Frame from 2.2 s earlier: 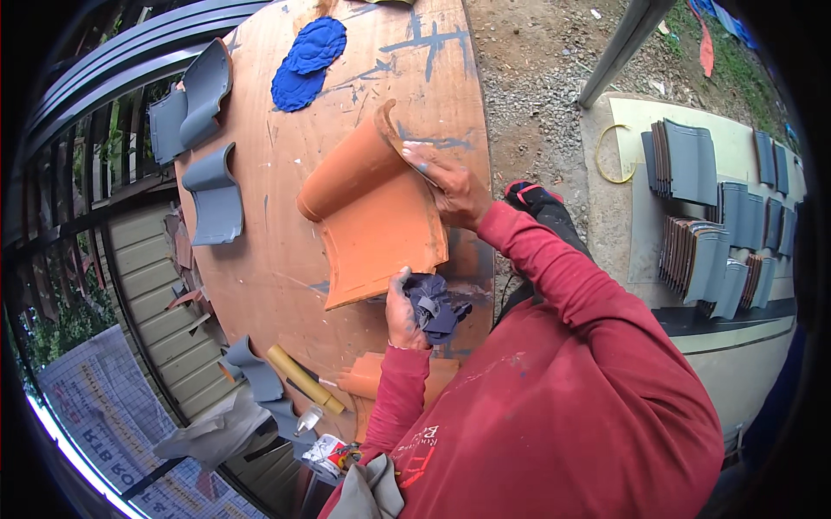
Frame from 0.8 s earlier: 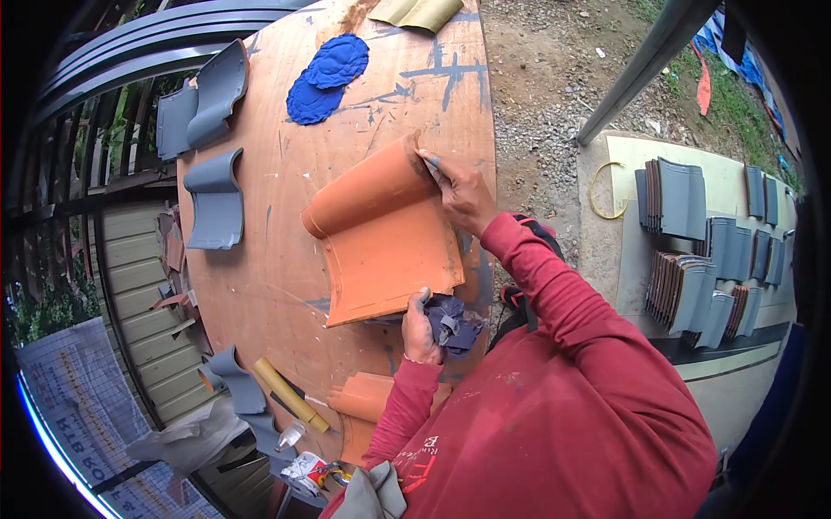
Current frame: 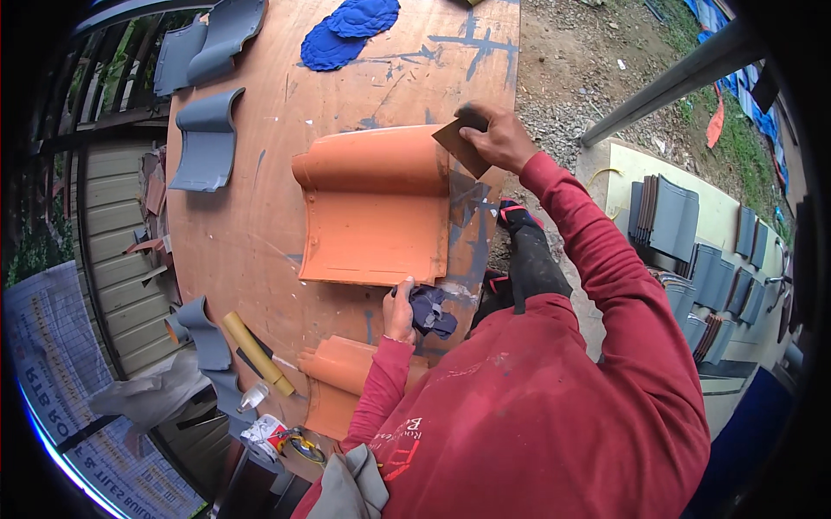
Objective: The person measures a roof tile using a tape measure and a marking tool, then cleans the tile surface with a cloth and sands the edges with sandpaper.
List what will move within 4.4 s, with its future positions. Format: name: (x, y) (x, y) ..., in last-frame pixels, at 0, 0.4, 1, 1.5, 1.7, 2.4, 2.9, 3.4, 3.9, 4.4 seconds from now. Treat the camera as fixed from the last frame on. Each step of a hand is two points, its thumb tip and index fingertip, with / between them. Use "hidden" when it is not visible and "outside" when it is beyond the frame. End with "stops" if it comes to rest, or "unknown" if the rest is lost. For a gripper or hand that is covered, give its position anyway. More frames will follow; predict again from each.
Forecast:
dark navy cloth: (430, 311) (440, 322) (353, 152) (458, 217) (457, 247) (451, 307) (448, 347) (439, 349) (366, 251) (384, 256)
brown sandpaper square: (464, 144) (442, 160) (512, 188) (569, 272) (589, 270) (485, 201) (460, 230) (472, 216) (461, 247) (449, 257)
left hand: (409, 278)/(417, 279) (421, 289)/(429, 290) (361, 162)/(354, 143) (459, 249)/(484, 234) (430, 237)/(443, 210) (446, 309)/(448, 289) (450, 352)/(445, 331) (436, 355)/(437, 330) (371, 267)/(374, 243) (394, 272)/(406, 252)
right hand: (465, 128)/(464, 109) (444, 164)/(442, 146) (517, 190)/(521, 169) (571, 279)/(567, 270) (593, 266)/(589, 258) (480, 189)/(490, 162) (452, 226)/(459, 196) (475, 217)/(483, 194) (457, 269)/(449, 243) (461, 279)/(451, 245)

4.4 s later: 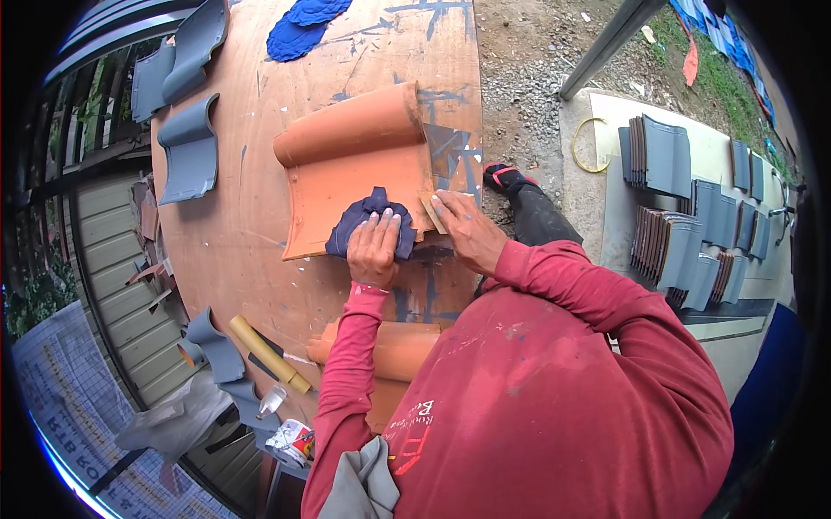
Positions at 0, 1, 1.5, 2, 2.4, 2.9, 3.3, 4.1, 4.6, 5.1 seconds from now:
orange curved roof tile: (356, 171) (353, 171) (355, 164) (350, 156) (346, 160) (343, 160) (341, 159) (356, 179) stops
dark navy cloth: (373, 223) (374, 220) (367, 216) (358, 216) (349, 222) (342, 218) (338, 218) (372, 232) (374, 236) (328, 213)
brown sandpaper square: (439, 211) (438, 185) (429, 149) (456, 78) (408, 92) (394, 61) (393, 68) (463, 118) (416, 109) (430, 149)
left hand: (386, 238)/(395, 216) (393, 235)/(400, 214) (389, 225)/(392, 204) (384, 224)/(378, 204) (376, 227)/(370, 210) (365, 228)/(359, 212) (360, 229)/(355, 213) (394, 246)/(400, 228) (393, 251)/(403, 228) (317, 217)/(312, 209)
right hand: (455, 233)/(438, 199) (451, 204)/(433, 173) (450, 167)/(425, 136) (463, 89)/(448, 69) (424, 93)/(403, 81) (411, 61)/(383, 53) (398, 75)/(381, 67) (467, 110)/(458, 85) (412, 104)/(418, 78) (431, 152)/(431, 125)

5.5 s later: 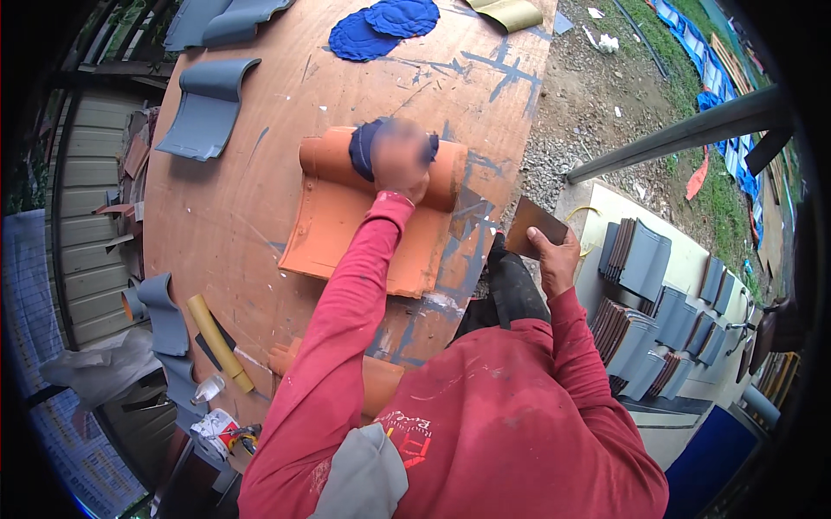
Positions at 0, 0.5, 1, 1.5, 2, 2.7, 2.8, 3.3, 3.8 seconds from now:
dark navy cloth: (379, 147) (509, 227) (297, 158) (295, 200) (460, 214) (261, 212) (297, 226) (281, 246) (300, 169)
brown sandpaper square: (534, 227) (532, 246) (590, 241) (587, 259) (602, 248) (547, 194) (545, 180) (517, 56) (471, 114)
left hand: (430, 156)/(427, 136) (514, 245)/(510, 214) (310, 184)/(316, 154) (306, 223)/(298, 201) (441, 232)/(437, 208) (285, 231)/(277, 203) (307, 248)/(301, 219) (297, 253)/(282, 250) (305, 170)/(289, 168)
right hand: (531, 228)/(541, 219) (530, 242)/(526, 224) (605, 238)/(599, 224) (596, 255)/(592, 243) (607, 246)/(603, 234) (550, 194)/(543, 181) (550, 180)/(542, 170) (523, 73)/(512, 58) (472, 148)/(460, 113)

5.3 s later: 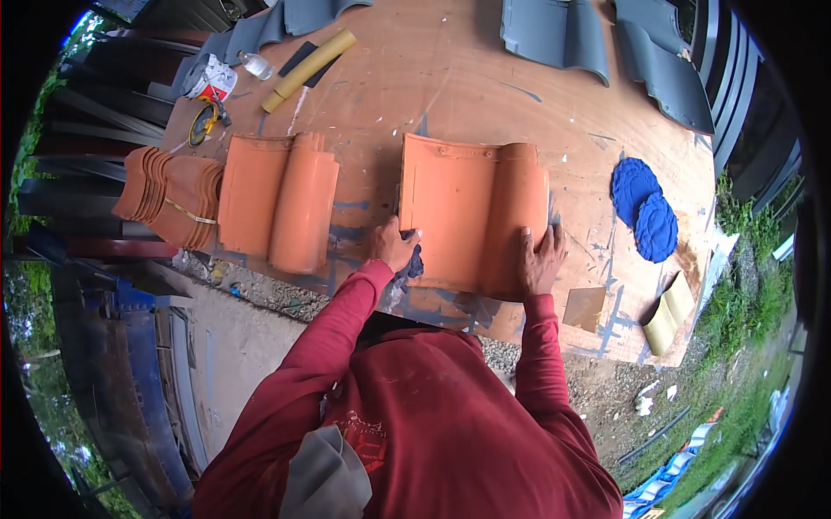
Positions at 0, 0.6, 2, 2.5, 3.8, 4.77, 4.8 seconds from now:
orange curved roof tile: (474, 217) (479, 207) (271, 199) (272, 199) (273, 207) stops
dark navy cloth: (408, 263) (397, 259) (210, 232) (266, 249) (295, 148) (368, 257) (371, 282)
left hand: (424, 233)/(397, 229) (408, 226)/(404, 216) (219, 203)/(211, 207) (277, 263)/(273, 222) (302, 150)/(285, 140) (384, 260)/(374, 250) (383, 296)/(376, 283)
right hand: (524, 232)/(550, 226) (574, 244)/(557, 254) (309, 210)/(339, 227) (302, 226)/(336, 196) (397, 293)/(407, 281) (472, 295)/(475, 286) (474, 302)/(476, 294)

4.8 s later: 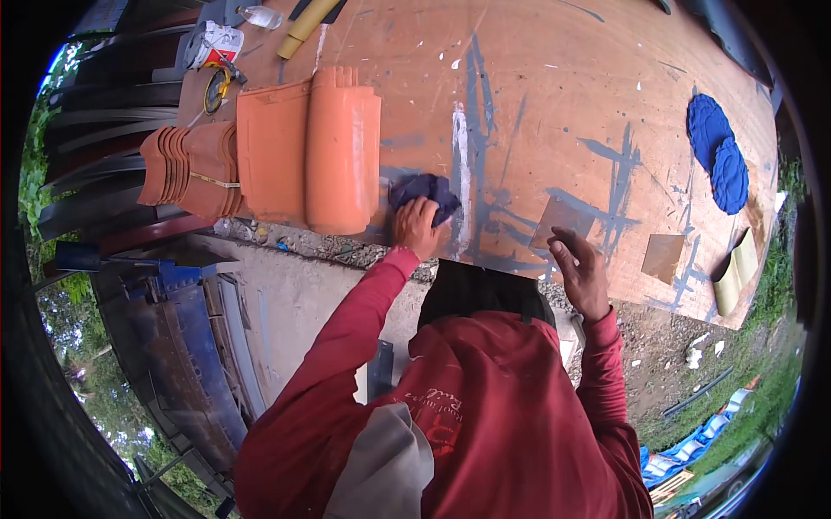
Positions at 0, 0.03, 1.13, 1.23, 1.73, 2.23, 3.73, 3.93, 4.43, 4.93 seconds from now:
dark navy cloth: (425, 197) (431, 226) (450, 199) (385, 271) (592, 141) (443, 242) (659, 289) (655, 278) (653, 269) (656, 268)
left hand: (443, 199)/(431, 189) (446, 240)/(436, 226) (385, 339)/(383, 334) (386, 340)/(385, 336) (394, 332)/(397, 329) (419, 338)/(413, 335) (554, 246)/(522, 204) (564, 246)/(532, 199) (560, 240)/(525, 189) (522, 260)/(508, 227)
right hand: (554, 241)/(555, 229) (556, 248)/(555, 238) (438, 227)/(445, 206) (394, 273)/(398, 254) (553, 144)/(572, 144) (445, 243)/(451, 232) (665, 274)/(685, 270) (649, 263)/(678, 261) (649, 257)/(680, 254) (664, 260)/(682, 254)

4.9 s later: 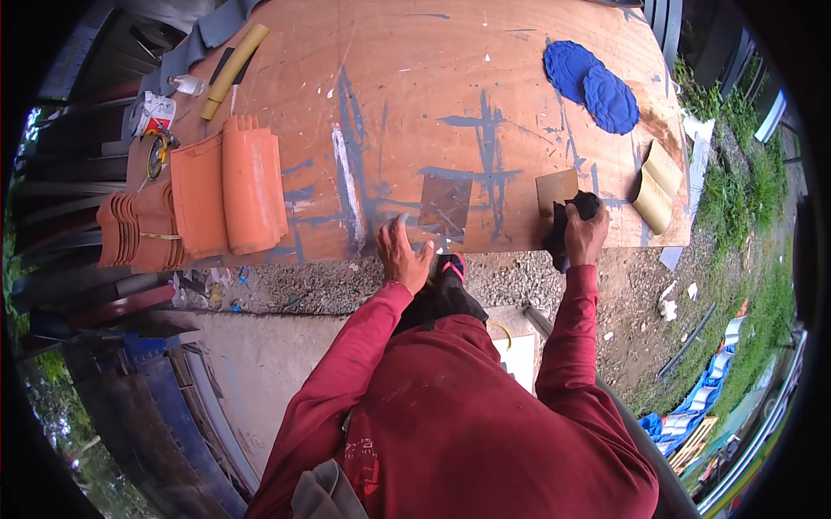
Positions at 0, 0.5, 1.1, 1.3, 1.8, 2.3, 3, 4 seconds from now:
dark navy cloth: (571, 221) (463, 178) (475, 179) stops
bundle of orange roof tiles with yellow strap: (157, 227) (157, 227) (157, 227) (157, 227) (157, 227) (157, 227) (173, 222) (180, 242)
left hand: (427, 244)/(403, 215) (354, 352)/(350, 352) (293, 335)/(295, 335) (271, 328)/(273, 327) (265, 318)/(269, 317) (159, 281)/(172, 280) (174, 256)/(174, 250) (155, 266)/(167, 257)
right hand: (570, 204)/(590, 194) (427, 222)/(433, 189) (251, 249)/(255, 232) (206, 271)/(208, 255) (170, 228)/(177, 217) (171, 175)/(183, 165) (165, 171)/(188, 165) (176, 186)/(196, 188)

